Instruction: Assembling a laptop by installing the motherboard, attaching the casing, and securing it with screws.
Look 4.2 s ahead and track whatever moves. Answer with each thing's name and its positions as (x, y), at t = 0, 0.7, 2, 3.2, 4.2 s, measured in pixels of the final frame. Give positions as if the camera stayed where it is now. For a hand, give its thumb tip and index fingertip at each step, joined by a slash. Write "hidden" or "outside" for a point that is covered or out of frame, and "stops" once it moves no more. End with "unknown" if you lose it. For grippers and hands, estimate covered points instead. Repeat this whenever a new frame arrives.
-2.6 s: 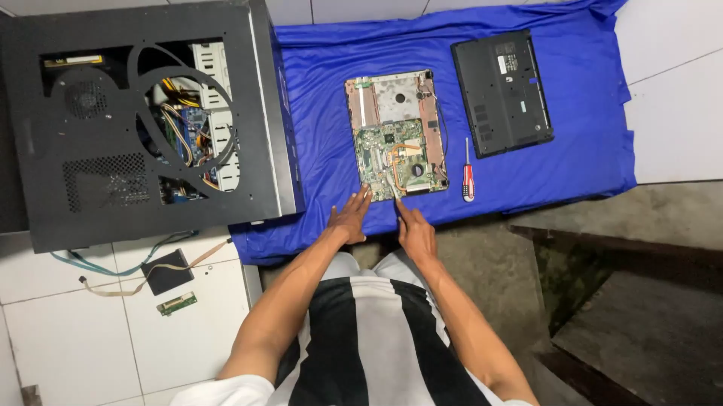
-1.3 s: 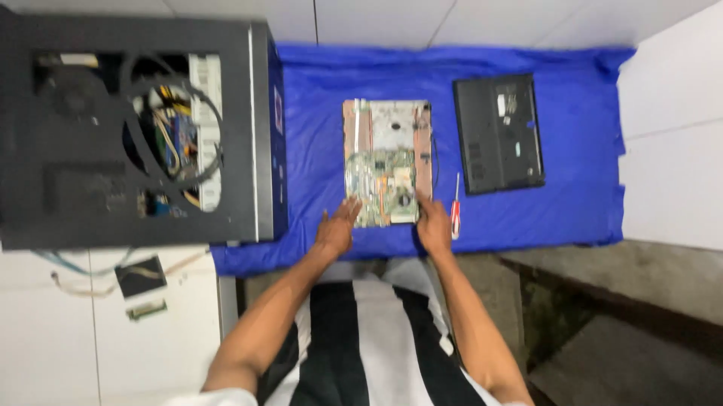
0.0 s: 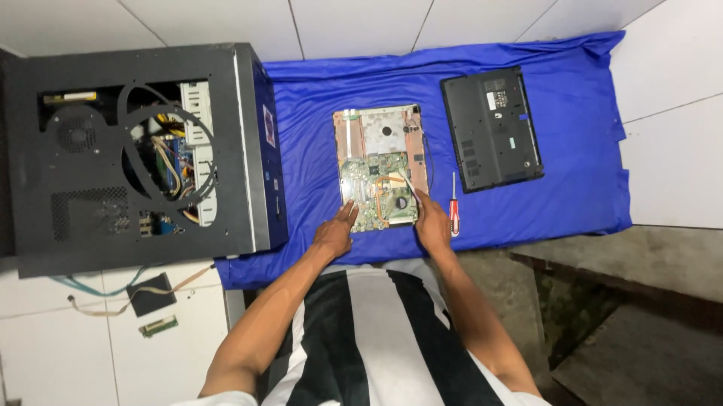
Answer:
pink and white toothbrush: (411, 188) (413, 188) (407, 174) (423, 179) (381, 184)
left hand: (350, 241)/(356, 211) (351, 243)/(356, 211) (351, 228)/(365, 192) (351, 230)/(366, 192) (352, 238)/(359, 197)
right hand: (422, 207)/(415, 191) (414, 207)/(410, 192) (422, 188)/(412, 175) (431, 185)/(421, 176) (402, 197)/(391, 189)

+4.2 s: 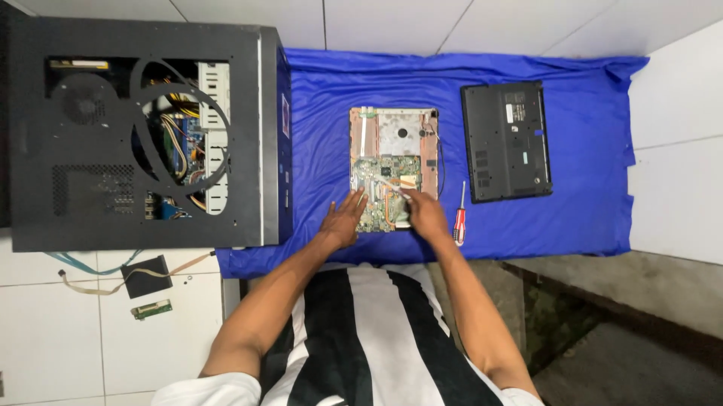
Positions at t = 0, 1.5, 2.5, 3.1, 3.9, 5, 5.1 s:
red Acer laptop: (393, 169) (393, 169) (399, 164) (412, 137) (423, 159) (372, 166) (371, 168)
pink and white toothbrush: (390, 186) (405, 234) (478, 192) (438, 184) (469, 199) (446, 175) (437, 181)
left hand: (355, 237)/(367, 197) (350, 250)/(357, 209) (359, 226)/(372, 200) (388, 171)/(384, 147) (409, 236)/(412, 198) (341, 203)/(326, 205) (339, 208)/(317, 209)
right hand: (410, 202)/(400, 192) (424, 250)/(410, 236) (451, 209)/(455, 213) (441, 223)/(441, 196) (449, 184)/(454, 188) (432, 190)/(438, 179) (436, 201)/(438, 192)

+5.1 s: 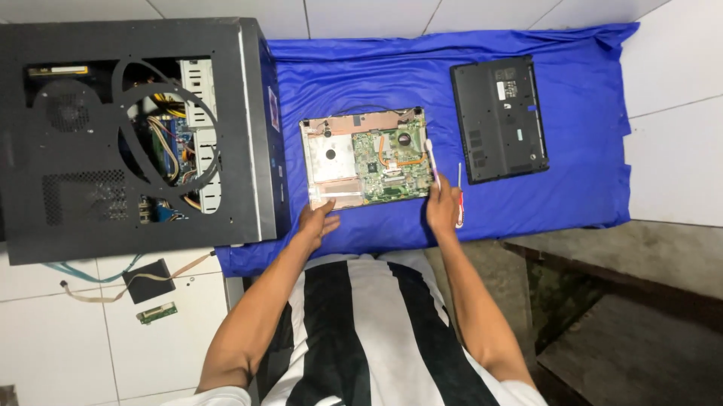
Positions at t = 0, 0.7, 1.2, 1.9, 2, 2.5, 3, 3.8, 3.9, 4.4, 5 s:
black laptop bottom cover: (499, 118) (499, 118) (498, 123) (486, 126) (484, 126) (514, 105) (422, 145) (378, 156) stops
pink and white toothbrush: (434, 166) (386, 191) (517, 182) (537, 150) (533, 152) (605, 111) (543, 92) (443, 142) (443, 144) (444, 148) (442, 153)
left hand: (337, 201)/(316, 203) (333, 213)/(309, 192) (337, 207)/(315, 185) (328, 208)/(307, 187) (331, 201)/(309, 180) (352, 174)/(332, 155) (317, 132)/(313, 120) (328, 191)/(320, 178) (328, 194)/(318, 174) (330, 195)/(320, 193) (328, 195)/(318, 195)
right hand: (434, 187)/(435, 177) (392, 210)/(384, 194) (488, 171)/(490, 187) (532, 163)/(541, 163) (528, 162)/(536, 165) (584, 128)/(576, 126) (515, 116)/(512, 118) (430, 160)/(441, 145) (429, 160)/(441, 146) (431, 162)/(443, 157) (429, 168)/(442, 160)

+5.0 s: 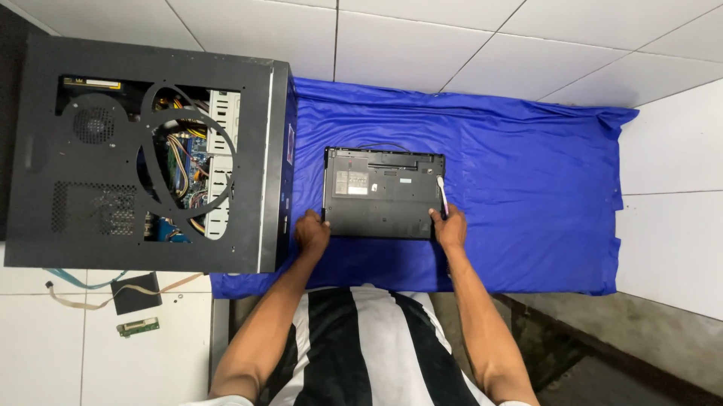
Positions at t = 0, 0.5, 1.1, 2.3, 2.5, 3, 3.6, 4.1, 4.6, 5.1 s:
red Acer laptop: (382, 194) (381, 194) (388, 191) (416, 175) (416, 180) (435, 195) (412, 168) (374, 197) stops
black laptop bottom cover: (383, 193) (383, 193) (389, 187) (416, 195) (416, 199) (428, 217) hidden hidden hidden hidden
pink and white toothbrush: (444, 196) (459, 201) (477, 194) outside outside (628, 239) (527, 229) (460, 221) (461, 214) (477, 215)
left hand: (328, 222)/(318, 221) (331, 207)/(319, 215) (326, 186)/(329, 198) (302, 127)/(321, 133) (299, 133)/(314, 143) (295, 143)/(334, 175) (359, 149)/(359, 149) (330, 190)/(320, 196) (327, 235)/(308, 212) (327, 233)/(311, 214)
right hand: (430, 209)/(443, 203) (437, 204)/(444, 210) (446, 194)/(441, 202) (539, 183)/(526, 170) (549, 192)/(527, 177) (573, 194)/(528, 190) (478, 213)/(482, 194) (421, 224)/(430, 208) (445, 219)/(452, 210) (420, 225)/(434, 219)

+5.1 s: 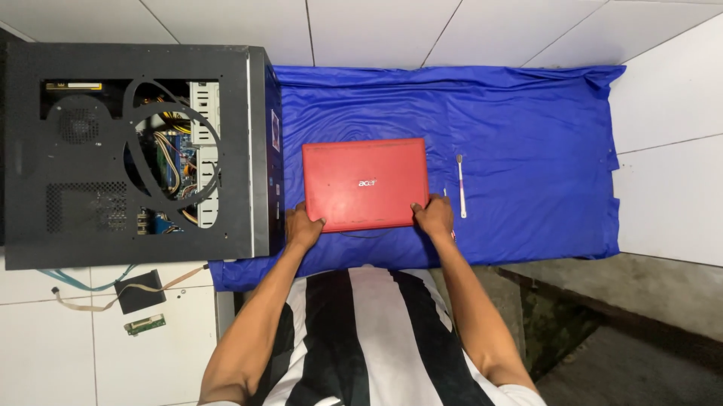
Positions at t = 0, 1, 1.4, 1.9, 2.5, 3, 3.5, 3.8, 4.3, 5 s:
red Acer laptop: (366, 184) (366, 184) (366, 183) (367, 186) (368, 167) (371, 169) (378, 178) (377, 178) (380, 176) (376, 155)
left hand: (323, 221)/(306, 203) (330, 163)/(306, 144) (337, 159)/(322, 143) (337, 155)/(323, 152) (373, 229)/(365, 229) (325, 151)/(309, 133) (333, 230)/(315, 214) (322, 226)/(346, 190) (320, 166)/(328, 145) (320, 160)/(303, 130)
right hand: (415, 205)/(429, 198) (409, 214)/(429, 198) (407, 214)/(429, 198) (384, 217)/(392, 224) (387, 158)/(402, 135) (390, 219)/(389, 226) (438, 180)/(436, 174) (445, 203)/(436, 196) (414, 208)/(436, 192) (435, 203)/(441, 188)

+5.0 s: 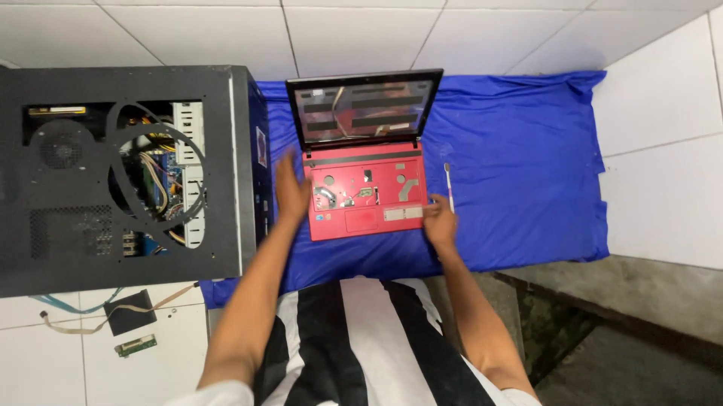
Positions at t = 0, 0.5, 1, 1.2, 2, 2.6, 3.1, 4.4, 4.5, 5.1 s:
pink and white toothbrush: (450, 187) (445, 192) (365, 218) (344, 225) (301, 217) (329, 206) (357, 210) (313, 196) (334, 198) (338, 216)
left hand: (310, 174)/(292, 145) (324, 239)/(309, 206) (321, 236)/(310, 205) (321, 236)/(310, 206) (315, 242)/(310, 208) (314, 245)/(310, 208) stops
right hand: (427, 211)/(433, 196) (453, 209)/(463, 202) (405, 221)/(397, 207) (390, 229)/(382, 214) (353, 215)/(339, 201) (383, 216)/(371, 196) (393, 224)/(388, 205) (351, 210)/(340, 191) (366, 203)/(354, 191) (382, 230)/(370, 218)

